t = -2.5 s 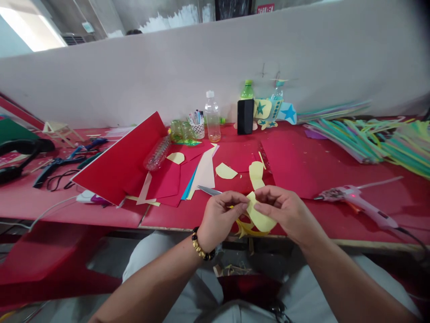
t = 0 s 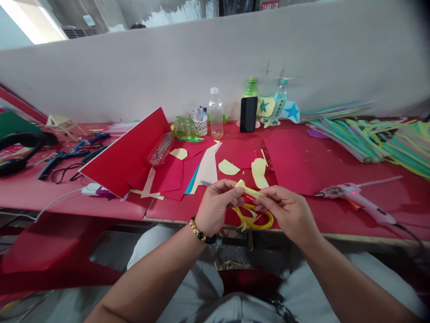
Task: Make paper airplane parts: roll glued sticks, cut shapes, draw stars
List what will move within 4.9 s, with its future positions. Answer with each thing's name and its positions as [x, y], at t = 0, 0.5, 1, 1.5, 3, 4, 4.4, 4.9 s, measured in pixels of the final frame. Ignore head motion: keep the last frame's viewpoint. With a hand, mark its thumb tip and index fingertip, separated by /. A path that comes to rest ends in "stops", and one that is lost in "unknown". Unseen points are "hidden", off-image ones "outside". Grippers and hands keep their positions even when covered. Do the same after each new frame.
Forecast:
yellow paper propeller cutout: [249, 191] [262, 207] [229, 187] [257, 238] [230, 175] [229, 174] [229, 172] [232, 171]
scissors with yellow and red handles: [242, 211] [242, 211] [243, 204] [274, 178] hidden [265, 227] stops
left hand: [244, 189]/[239, 190] [259, 220]/[253, 215] [230, 202]/[227, 201] [244, 240]/[250, 241] [241, 183]/[231, 188] stops
right hand: [262, 197]/[258, 197] [273, 193]/[262, 188] [260, 210]/[252, 202] [270, 199]/[270, 189] unknown

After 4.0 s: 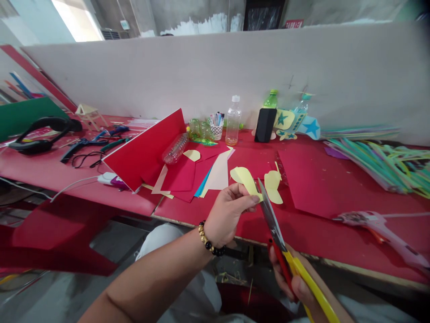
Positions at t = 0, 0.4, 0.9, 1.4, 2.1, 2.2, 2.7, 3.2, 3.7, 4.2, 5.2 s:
yellow paper propeller cutout: [249, 183] [249, 182] [252, 180] [256, 180] [266, 181] [266, 181] [266, 180] [256, 178] [267, 185] [264, 179] [248, 181]
left hand: [261, 196]/[249, 201] [260, 197]/[250, 200] [257, 195]/[249, 198] [256, 194]/[249, 197] [256, 192]/[249, 194] [256, 191]/[249, 194] [256, 191]/[249, 194] [258, 193]/[250, 196] [255, 192]/[248, 194] [257, 193]/[249, 195] [252, 189]/[246, 194]

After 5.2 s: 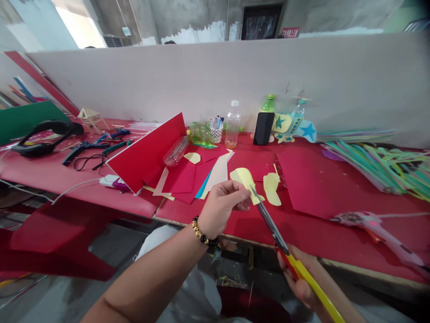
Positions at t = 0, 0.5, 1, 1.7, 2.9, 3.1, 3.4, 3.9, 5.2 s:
yellow paper propeller cutout: [247, 182] [246, 185] [245, 187] [251, 194] [254, 202] [254, 202] [253, 202] [251, 204] [247, 214]
left hand: [251, 190]/[246, 195] [252, 192]/[246, 199] [250, 190]/[249, 194] [257, 195]/[255, 198] [259, 198]/[257, 203] [258, 198]/[258, 202] [257, 199]/[258, 203] [254, 192]/[249, 203] [255, 205]/[248, 212]
right hand: [305, 295]/[283, 269] [305, 297]/[280, 272] [296, 290]/[275, 270] [306, 289]/[279, 271] [307, 295]/[277, 269] [307, 291]/[279, 270] [311, 296]/[281, 275] [302, 289]/[278, 271] [309, 302]/[284, 279]

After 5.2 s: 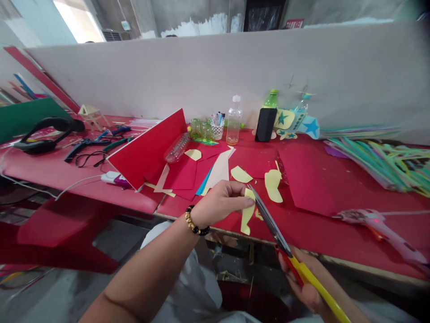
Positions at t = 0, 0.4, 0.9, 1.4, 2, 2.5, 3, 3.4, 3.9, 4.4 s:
yellow paper propeller cutout: [248, 211] [245, 212] [239, 214] [239, 204] [227, 176] [254, 194] [258, 203] [260, 205] [265, 203] [272, 203]
scissors with yellow and red handles: [286, 249] [286, 249] [285, 250] [284, 243] [253, 207] [255, 216] stops
left hand: [256, 202]/[249, 209] [255, 203]/[247, 209] [250, 206]/[238, 209] [246, 200]/[238, 203] [232, 177]/[232, 175] [261, 203]/[260, 199] [259, 209]/[254, 207] [260, 215]/[252, 209] [260, 217]/[258, 194] [254, 217]/[249, 216]
right hand: [310, 298]/[284, 274] [315, 297]/[286, 275] [315, 303]/[286, 274] [285, 271]/[289, 265] [260, 213]/[262, 208] [260, 188]/[256, 182] [267, 197]/[267, 197] [269, 202]/[270, 209] [273, 204]/[288, 212] [305, 189]/[308, 196]

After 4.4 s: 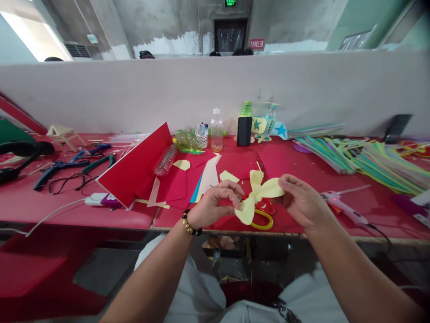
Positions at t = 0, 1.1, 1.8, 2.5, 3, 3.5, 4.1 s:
yellow paper propeller cutout: [256, 197] [245, 205] [228, 185] [224, 179] [222, 179] [223, 182] [224, 184]
scissors with yellow and red handles: [249, 212] [249, 212] [241, 203] [270, 200] [263, 157] [240, 155] [238, 155]
left hand: [243, 211]/[240, 211] [250, 209]/[242, 213] [236, 186]/[225, 193] [229, 178]/[220, 185] [224, 178]/[220, 180] [223, 178]/[220, 185] [223, 180]/[221, 188]
right hand: [278, 182]/[282, 187] [263, 185]/[271, 189] [259, 216]/[254, 206] [296, 213]/[284, 201] [277, 164]/[276, 160] [247, 158]/[246, 154] [254, 165]/[257, 163]

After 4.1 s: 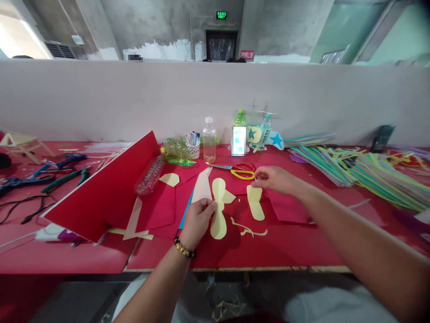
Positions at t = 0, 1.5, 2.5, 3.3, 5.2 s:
yellow paper propeller cutout: [218, 207] [222, 215] [221, 218] [221, 213] [221, 213]
red paper sheet: [286, 203] [286, 203] [261, 172] [224, 198] hidden
left hand: [217, 203]/[215, 213] [216, 208]/[213, 202] [217, 207]/[214, 201] [200, 212]/[212, 201] unknown
right hand: [251, 183]/[255, 179] [265, 216]/[262, 203] [288, 208]/[275, 198] [284, 204]/[282, 197] [321, 198]/[321, 193]

